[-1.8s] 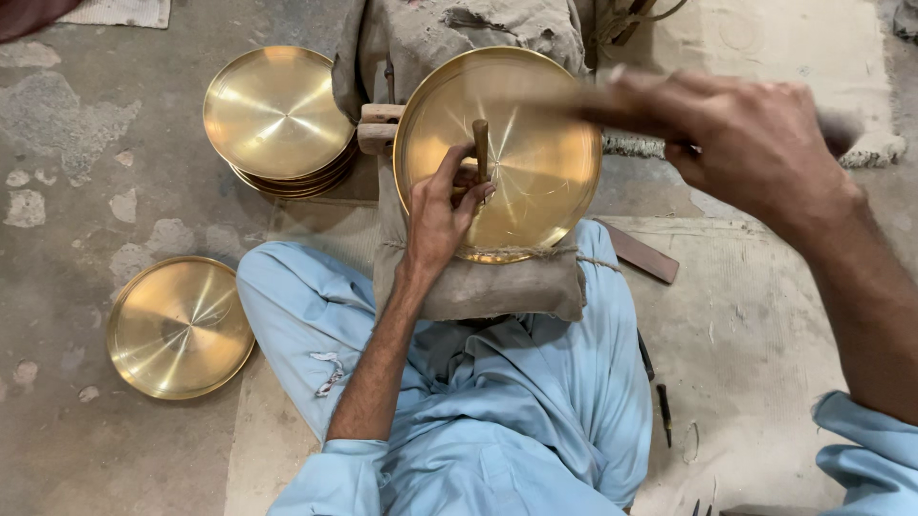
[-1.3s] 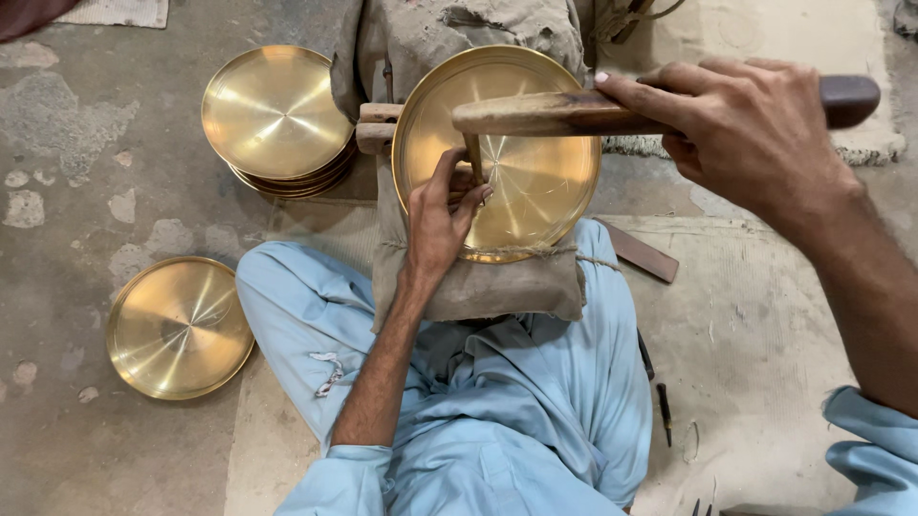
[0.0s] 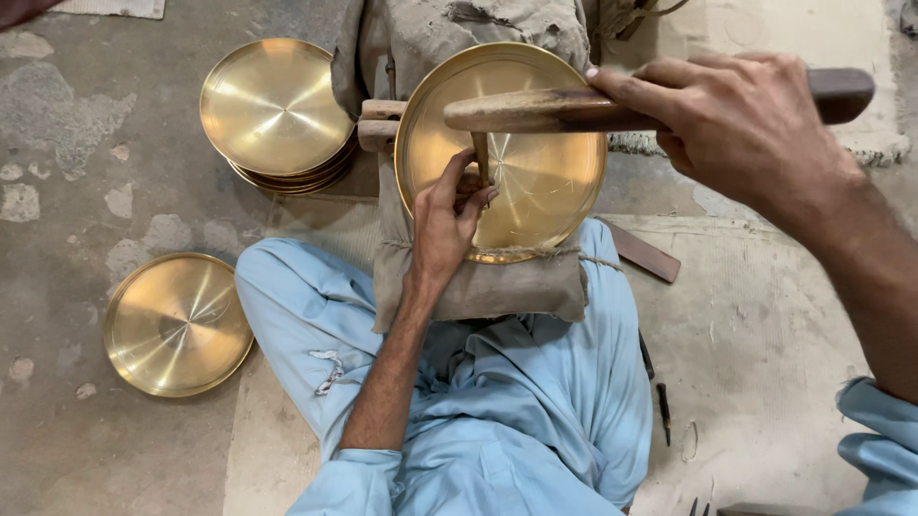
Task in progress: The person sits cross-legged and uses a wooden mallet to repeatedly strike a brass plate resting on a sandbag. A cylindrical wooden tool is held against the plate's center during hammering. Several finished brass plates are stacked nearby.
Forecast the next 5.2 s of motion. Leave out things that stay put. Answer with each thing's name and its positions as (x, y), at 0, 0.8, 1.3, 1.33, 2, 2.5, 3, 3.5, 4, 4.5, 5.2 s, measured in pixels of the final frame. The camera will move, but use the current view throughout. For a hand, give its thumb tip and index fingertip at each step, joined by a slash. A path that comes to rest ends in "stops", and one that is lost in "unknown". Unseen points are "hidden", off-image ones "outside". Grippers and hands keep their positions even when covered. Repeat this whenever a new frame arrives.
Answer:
long wooden mallet stick: (657, 105) (629, 81) (624, 71) (623, 66) (658, 105) (619, 80) (654, 80) (623, 108) (639, 245) (646, 174) (586, 127)
small cylindrical chisel: (483, 163) (478, 165) (479, 168) (478, 169) (477, 174) (474, 177) (349, 195) (383, 161) (440, 172) (467, 162) (473, 165)
left hand: (491, 188)/(477, 149) (492, 192)/(477, 155) (493, 193)/(477, 159) (493, 194)/(477, 159) (490, 197)/(472, 166) (492, 197)/(474, 170) (387, 216)/(357, 187) (417, 189)/(395, 154) (454, 196)/(432, 149) (471, 192)/(464, 148) (472, 196)/(471, 152)
right hand: (657, 119)/(601, 65) (654, 107)/(617, 42) (654, 108)/(614, 41) (654, 113)/(614, 39) (654, 117)/(603, 66) (653, 110)/(608, 60) (626, 120)/(647, 85) (588, 156)/(607, 118) (586, 261)/(600, 249) (621, 231)/(640, 186) (625, 172)/(618, 105)

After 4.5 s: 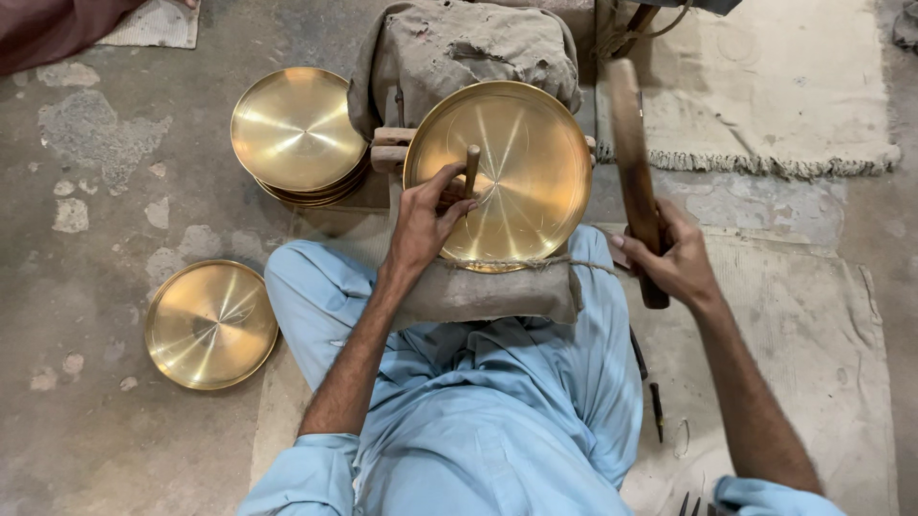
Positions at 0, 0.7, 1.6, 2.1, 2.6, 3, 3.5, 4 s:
long wooden mallet stick: (637, 186) (579, 145) (589, 112) (599, 131) (590, 114) (607, 145) (608, 114) (607, 146)
right hand: (614, 239)/(632, 197) (616, 185)/(607, 125) (621, 161)/(604, 104) (623, 157)/(598, 106) (625, 161)/(605, 98) (617, 160)/(590, 117) (631, 151)/(621, 84) (619, 159)/(588, 116)

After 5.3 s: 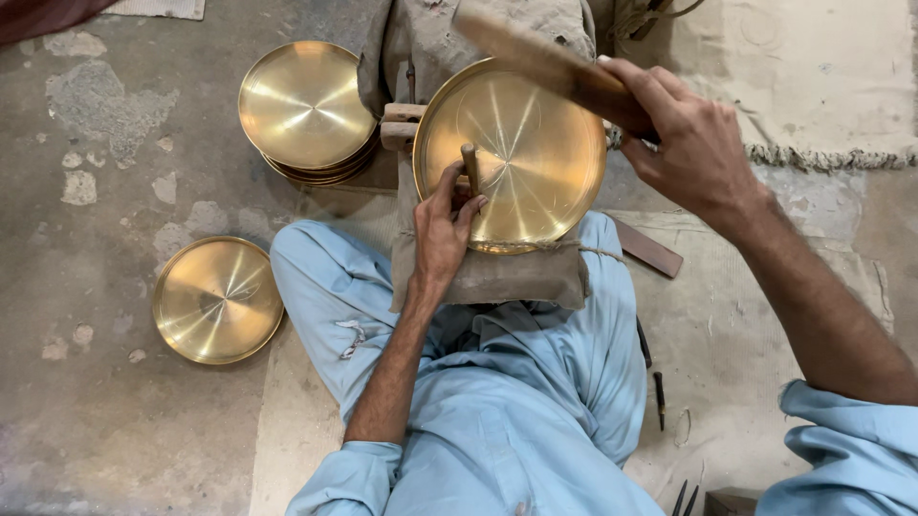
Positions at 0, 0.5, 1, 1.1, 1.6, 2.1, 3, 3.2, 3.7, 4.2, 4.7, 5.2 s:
long wooden mallet stick: (595, 89) (622, 121) (619, 130) (621, 121) (619, 128) (592, 104) (588, 112) (614, 124) (613, 125) (575, 114) (623, 133) (658, 236)
small cylindrical chisel: (473, 175) (471, 177) (471, 179) (470, 179) (469, 181) (467, 184) (467, 186) (467, 187) (466, 189) (470, 189) (455, 187) (472, 129)
left hand: (481, 197)/(467, 161) (480, 198)/(468, 163) (482, 202)/(465, 165) (482, 202)/(466, 167) (482, 203)/(464, 172) (482, 203)/(462, 177) (484, 207)/(461, 180) (484, 207)/(462, 181) (487, 210)/(461, 184) (489, 210)/(464, 189) (477, 201)/(458, 176) (489, 150)/(464, 106)
right hand: (632, 134)/(603, 76) (631, 132)/(591, 90) (630, 139)/(592, 87) (629, 134)/(588, 93) (623, 133)/(587, 88) (618, 122)/(572, 81) (612, 123)/(569, 86) (611, 121)/(563, 97) (614, 126)/(570, 90) (610, 136)/(567, 93) (636, 139)/(597, 101) (580, 249)/(595, 232)

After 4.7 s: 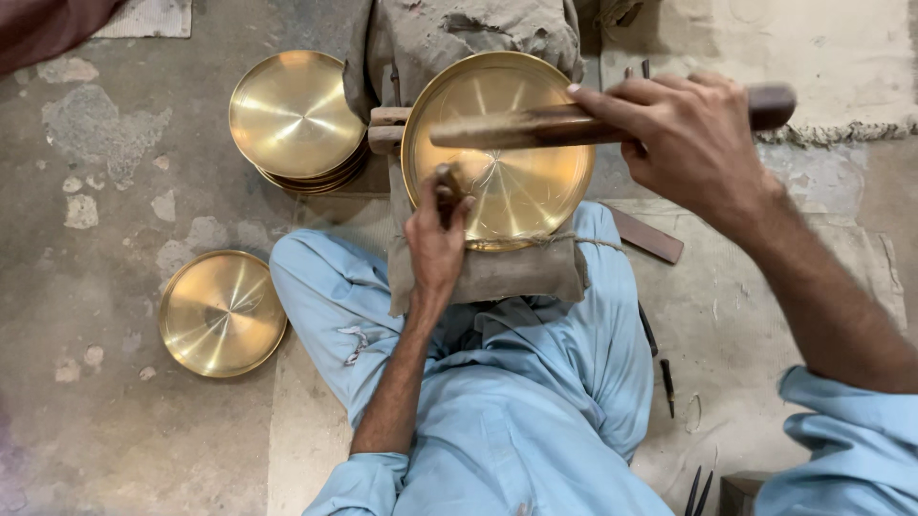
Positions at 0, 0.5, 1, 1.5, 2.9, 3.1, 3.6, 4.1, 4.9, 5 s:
long wooden mallet stick: (612, 122) (655, 223) (656, 111) (601, 94) (605, 65) (608, 56) (580, 51) (581, 60) (592, 60) (573, 55)
small cylindrical chisel: (449, 186) (462, 128) (474, 129) stops
left hand: (472, 199)/(451, 176) (480, 148)/(453, 105) (496, 143)/(474, 107) stops
right hand: (627, 126)/(584, 92) (577, 240)/(592, 223) (637, 173)/(673, 113) (627, 128)/(622, 66) (619, 72)/(576, 30) (631, 68)/(586, 24) (616, 74)/(578, 27) (607, 79)/(568, 31) (598, 61)/(553, 21) (596, 72)/(553, 22)

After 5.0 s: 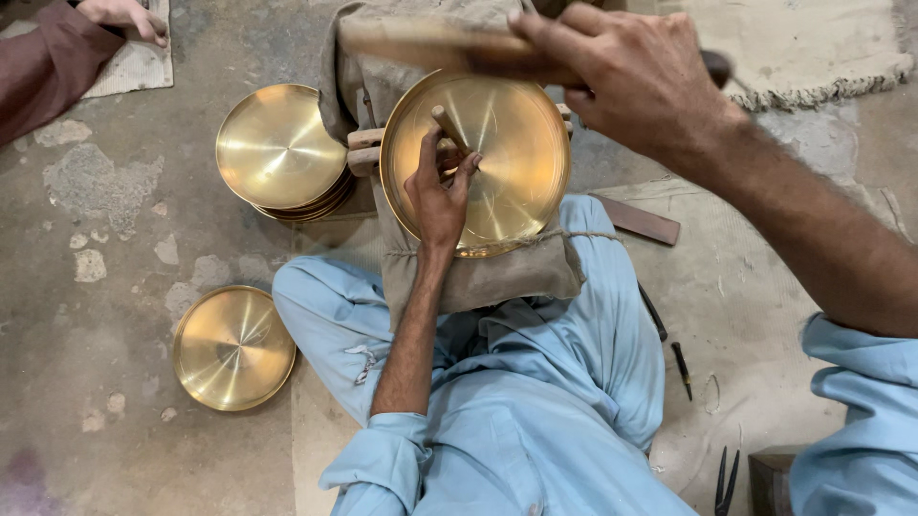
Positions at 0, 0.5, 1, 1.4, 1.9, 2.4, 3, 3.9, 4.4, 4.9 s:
long wooden mallet stick: (536, 56) (533, 51) (571, 68) (535, 47) (560, 59) (589, 75) (591, 74) (603, 71) (574, 60) (579, 52)
small cylindrical chisel: (453, 136) (457, 138) (462, 140) (460, 140) (463, 141) (468, 144) (470, 143) (474, 144) stops
left hand: (478, 151)/(448, 118) (479, 153)/(451, 122) (481, 155)/(454, 124) (481, 155)/(454, 125) (483, 157)/(458, 125) (484, 159)/(462, 128) (487, 160)/(465, 124) (489, 163)/(468, 121) (492, 166)/(473, 126) (493, 167)/(476, 128)
right hand: (562, 69)/(512, 27) (555, 65)/(509, 18) (562, 65)/(514, 32) (567, 68)/(519, 13) (576, 65)/(527, 15) (577, 73)/(531, 24) (581, 72)/(538, 18) (628, 72)/(580, 24) (606, 85)/(568, 25) (597, 78)/(560, 17)

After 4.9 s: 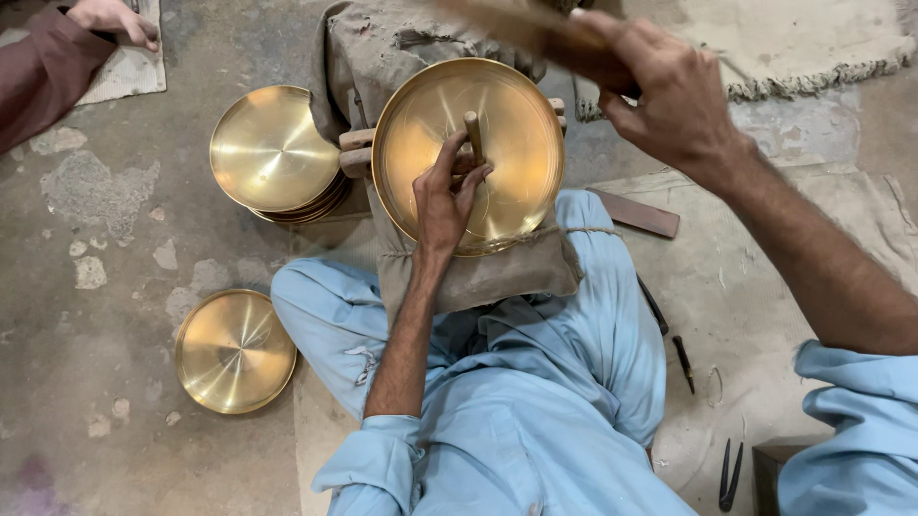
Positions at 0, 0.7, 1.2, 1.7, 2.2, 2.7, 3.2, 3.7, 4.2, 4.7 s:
long wooden mallet stick: (571, 46) (574, 60) (598, 53) (604, 84) (611, 103) (614, 73) (621, 75) (630, 116) (629, 114) (644, 141)
small cylindrical chisel: (475, 140) (480, 143) (485, 144) (488, 145) (491, 149) (494, 149) (497, 153) (502, 156) (505, 161) (461, 154)
left hand: (489, 164)/(470, 125) (491, 167)/(476, 128) (493, 169)/(479, 127) (494, 172)/(484, 129) (496, 175)/(486, 130) (498, 178)/(491, 135) (499, 183)/(495, 139) (500, 188)/(498, 142) (501, 192)/(502, 145) (478, 173)/(467, 128)
right hand: (590, 72)/(551, 11) (592, 96)/(554, 41) (602, 87)/(573, 26) (608, 83)/(582, 31) (611, 94)/(581, 48) (625, 106)/(608, 51) (635, 108)/(619, 56) (642, 121)/(626, 82) (636, 134)/(625, 90) (649, 163)/(639, 124)

